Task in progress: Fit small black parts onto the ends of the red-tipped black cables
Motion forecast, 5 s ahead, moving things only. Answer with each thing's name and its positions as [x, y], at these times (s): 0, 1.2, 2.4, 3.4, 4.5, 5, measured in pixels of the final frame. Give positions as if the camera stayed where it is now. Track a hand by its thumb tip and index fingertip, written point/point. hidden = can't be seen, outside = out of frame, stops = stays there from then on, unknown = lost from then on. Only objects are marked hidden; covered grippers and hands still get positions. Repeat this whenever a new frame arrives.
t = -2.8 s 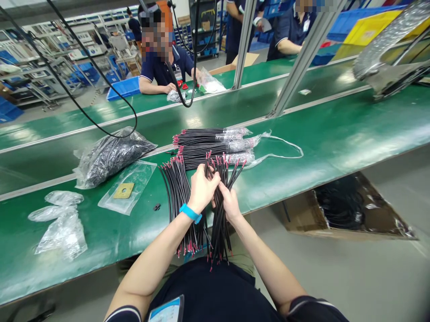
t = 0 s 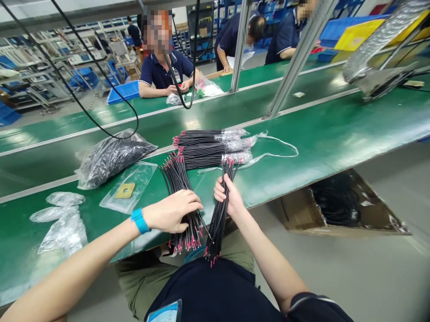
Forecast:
bundle of red-tipped black cables: [220, 210] [219, 207] [221, 207] [224, 209] [198, 195] [198, 193]
left hand: [189, 222]/[202, 212] [215, 178]/[215, 185] [219, 172]/[216, 174] [203, 177]/[201, 171] [167, 196]/[167, 192] [175, 223]/[179, 219]
right hand: [225, 174]/[220, 182] [214, 181]/[210, 190] [218, 180]/[209, 186] [219, 181]/[213, 183] [187, 170]/[188, 172] [191, 171]/[190, 172]

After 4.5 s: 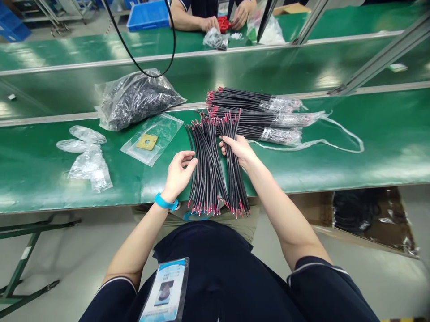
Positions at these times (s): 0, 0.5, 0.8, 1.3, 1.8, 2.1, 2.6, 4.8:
bundle of red-tipped black cables: [234, 167] [234, 165] [233, 165] [231, 164] [219, 163] stops
left hand: [197, 159]/[196, 154] [202, 189]/[205, 186] [195, 190]/[200, 186] [196, 188]/[199, 182] [184, 190]/[192, 183] [177, 188]/[186, 181] [170, 184]/[175, 182] [179, 174]/[184, 167]
right hand: [221, 136]/[221, 139] [225, 138]/[223, 139] [224, 139]/[223, 140] [223, 139]/[223, 140] [222, 155]/[224, 137] [205, 194]/[197, 193] [202, 193]/[199, 193] [201, 163]/[184, 152]

